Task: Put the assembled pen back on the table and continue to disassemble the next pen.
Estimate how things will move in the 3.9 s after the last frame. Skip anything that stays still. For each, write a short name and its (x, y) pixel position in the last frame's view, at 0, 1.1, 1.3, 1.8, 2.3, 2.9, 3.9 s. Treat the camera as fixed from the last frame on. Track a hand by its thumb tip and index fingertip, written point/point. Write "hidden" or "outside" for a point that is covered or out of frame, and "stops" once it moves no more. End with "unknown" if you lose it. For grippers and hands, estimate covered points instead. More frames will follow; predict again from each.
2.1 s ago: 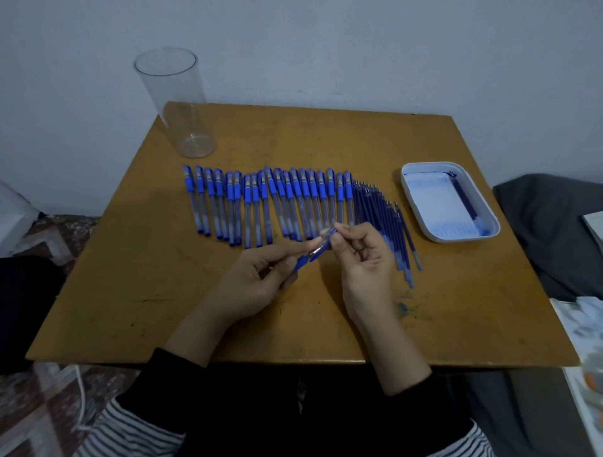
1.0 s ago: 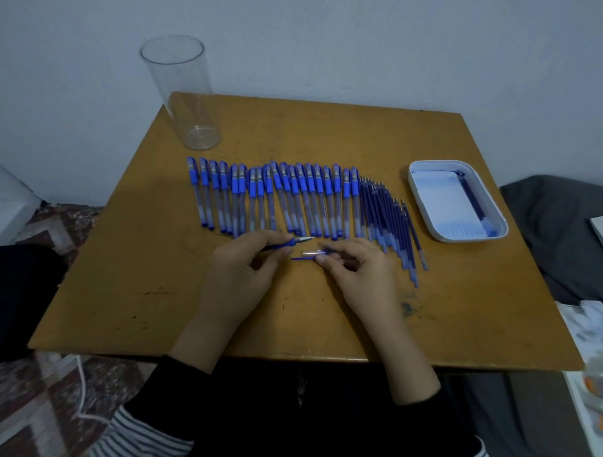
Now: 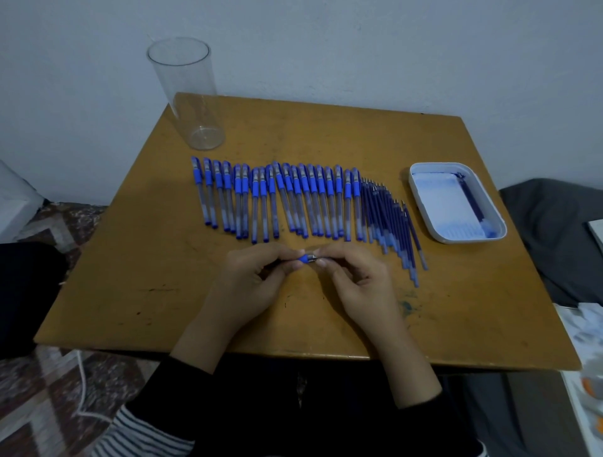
blue ballpoint pen: (278, 261) (278, 262) (279, 262) (278, 264) (267, 253) (268, 256) (271, 261)
small metal pen tip: (312, 257) (312, 257) (314, 256) (316, 258) (325, 259) (316, 269) (309, 270)
blue ink refill: hidden hidden hidden hidden (304, 239) (305, 245) (321, 251)
left hand: (299, 263)/(300, 249) (297, 263)/(300, 248) (298, 264)/(301, 248) (298, 263)/(300, 249) (284, 249)/(286, 237) (287, 253)/(288, 240) (293, 260)/(295, 245)
right hand: (321, 261)/(314, 252) (315, 257)/(312, 251) (319, 263)/(316, 248) (316, 263)/(312, 252) (324, 266)/(317, 255) (313, 275)/(308, 265) (334, 251)/(329, 246)

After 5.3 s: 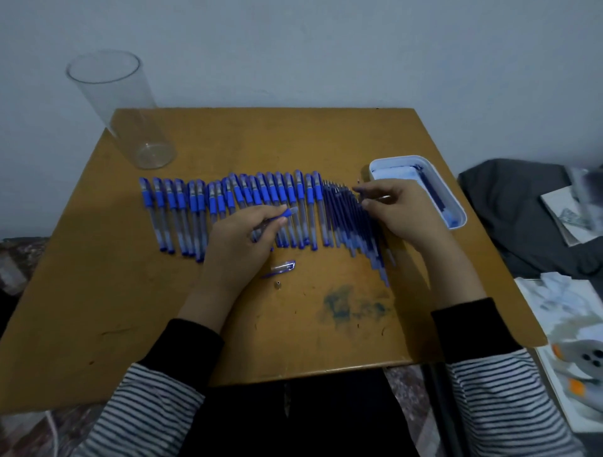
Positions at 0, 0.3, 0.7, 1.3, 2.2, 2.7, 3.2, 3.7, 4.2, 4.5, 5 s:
blue ballpoint pen: (261, 227) (264, 228) (265, 224) (349, 243) (360, 235) (360, 235) (361, 236) (360, 235) (360, 236) (356, 235) (273, 248)
blue ink refill: (367, 199) (359, 213) (364, 216) hidden hidden hidden hidden hidden hidden hidden hidden
blue ink refill: hidden hidden hidden (431, 187) (413, 191) (417, 177) (407, 185) (410, 181) (392, 201) (379, 210) (298, 217)
left hand: (280, 218)/(281, 202) (281, 219)/(280, 204) (282, 215)/(280, 199) (367, 237)/(361, 218) (377, 228)/(370, 210) (376, 229)/(371, 212) (377, 229)/(370, 213) (375, 229)/(370, 213) (377, 229)/(371, 213) (372, 227)/(365, 209) (287, 244)/(280, 225)
right hand: (366, 199)/(353, 186) (350, 203)/(344, 193) (362, 203)/(351, 194) (439, 207)/(433, 190) (427, 202)/(414, 194) (418, 190)/(414, 172) (400, 191)/(404, 180) (402, 198)/(397, 190) (401, 202)/(402, 190) (393, 215)/(382, 205) (319, 250)/(310, 238)

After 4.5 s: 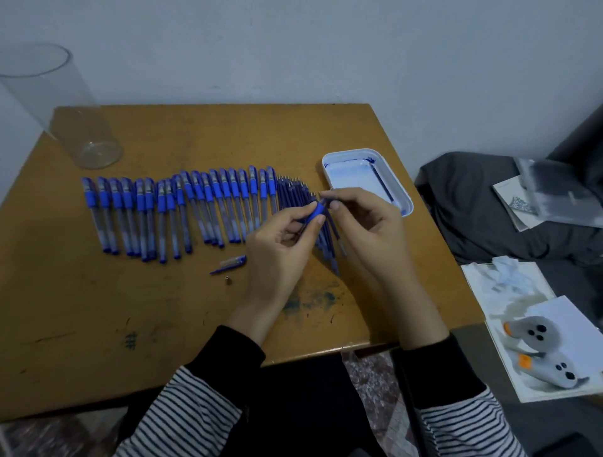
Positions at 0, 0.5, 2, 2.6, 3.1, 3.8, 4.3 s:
blue ballpoint pen: (302, 226) (214, 242) (171, 285) (175, 287) stops
small metal pen tip: (228, 280) hidden (215, 247) (210, 263) stops
blue ink refill: (323, 201) (239, 210) (206, 256) hidden hidden hidden hidden
left hand: (317, 218)/(310, 201) (228, 238)/(221, 218) (188, 277)/(184, 259) (193, 280)/(190, 264) (195, 281)/(191, 265) (195, 283)/(192, 268) (197, 284)/(193, 274)
right hand: (336, 205)/(325, 195) (266, 243)/(256, 231) (222, 252)/(215, 238) (207, 258)/(211, 263) (213, 266)/(206, 253) (212, 264)/(206, 263) (214, 270)/(206, 264)

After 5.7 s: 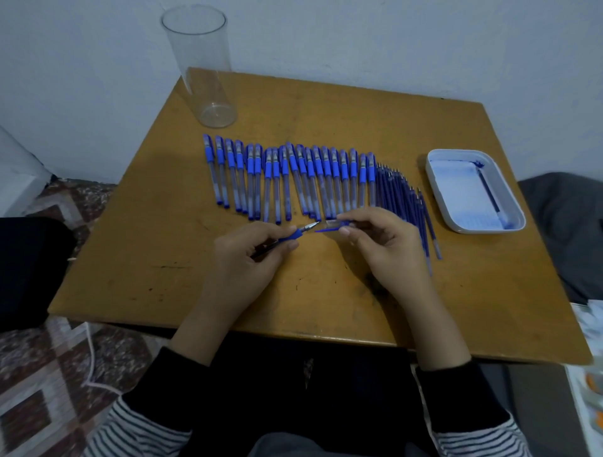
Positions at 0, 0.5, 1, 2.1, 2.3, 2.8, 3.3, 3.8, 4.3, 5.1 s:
blue ballpoint pen: (280, 241) (277, 240) (280, 233) (216, 177) (201, 168) stops
clear and blue pen cap: (334, 225) (327, 219) (307, 216) hidden hidden hidden hidden hidden hidden hidden
transparent glass cup: (205, 70) (205, 70) (205, 70) (205, 70) (205, 70) (205, 70) (205, 70) (205, 70) (205, 67) (307, 84)
left hand: (291, 242)/(290, 227) (289, 240)/(288, 226) (286, 234)/(284, 222) (185, 172)/(181, 155) (176, 164)/(165, 149) (176, 168)/(166, 149) (178, 168)/(166, 149) (198, 156)/(185, 135) (222, 158)/(203, 130) (282, 163)/(270, 134)
right hand: (343, 230)/(339, 214) (339, 220)/(333, 205) (315, 226)/(319, 209) (223, 135)/(223, 126) (197, 129)/(196, 122) (194, 132)/(194, 129) (193, 136)/(189, 130) (211, 79)/(230, 58) (192, 66)/(222, 16) (300, 83)/(344, 33)

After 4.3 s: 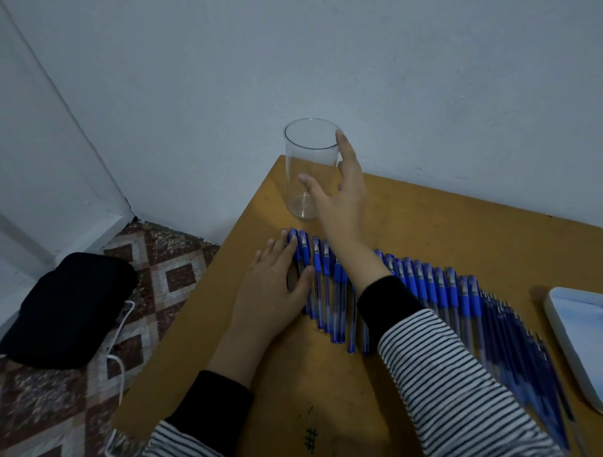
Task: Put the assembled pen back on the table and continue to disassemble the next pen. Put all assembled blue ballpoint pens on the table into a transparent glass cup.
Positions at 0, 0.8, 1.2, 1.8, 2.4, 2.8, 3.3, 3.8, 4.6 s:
blue ballpoint pen: (288, 272) (288, 272) (288, 272) (288, 272) (288, 272) (287, 272) (286, 273) (286, 271) (379, 202)
transparent glass cup: (309, 171) (416, 203) (452, 206) (441, 201) stops
blue ballpoint pen: (479, 322) hidden hidden hidden hidden hidden (483, 329) (485, 332) (573, 270)
left hand: (310, 263)/(295, 228) (377, 283)/(366, 244) (432, 305)/(404, 259) (431, 304)/(405, 260) (419, 292)/(400, 254) (320, 259)/(312, 225) (302, 281)/(288, 228) (299, 278)/(286, 223) (393, 175)/(392, 126)
right hand: (302, 175)/(340, 134) (416, 210)/(474, 168) (451, 213)/(511, 174) (442, 208)/(499, 170) (469, 231)/(508, 203) (482, 283)/(482, 259) (466, 308)/(465, 269) (470, 304)/(465, 271) (561, 224)/(573, 197)

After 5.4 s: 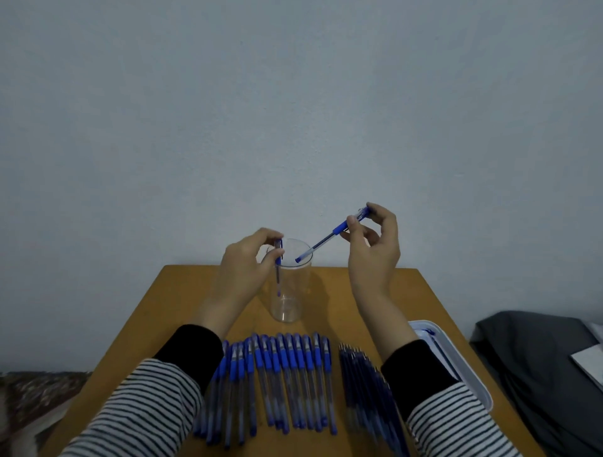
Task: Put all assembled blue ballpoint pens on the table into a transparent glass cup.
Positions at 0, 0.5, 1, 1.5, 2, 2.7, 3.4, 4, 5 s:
blue ballpoint pen: (279, 266) (274, 278) (292, 283) stops
blue ballpoint pen: (333, 234) (293, 273) (284, 279) stops
blue ballpoint pen: (176, 379) (176, 379) (176, 379) (176, 379) (171, 380) (168, 372) (230, 264) (283, 271) (282, 283)
blue ballpoint pen: (330, 384) (330, 384) (330, 384) (330, 384) (325, 385) (328, 380) (329, 310) (325, 232) (287, 282)
left hand: (278, 250)/(280, 240) (272, 261)/(277, 247) (238, 300)/(238, 279) (177, 366)/(172, 334) (185, 387)/(177, 330) (178, 379)/(172, 317) (234, 246)/(214, 205) (281, 253)/(283, 250) (202, 327)/(207, 313)
right hand: (354, 218)/(366, 206) (293, 248)/(293, 244) (334, 266)/(331, 256) (320, 354)/(317, 332) (319, 361)/(316, 333) (323, 356)/(320, 332) (339, 277)/(338, 261) (347, 216)/(355, 208) (314, 321)/(314, 307)

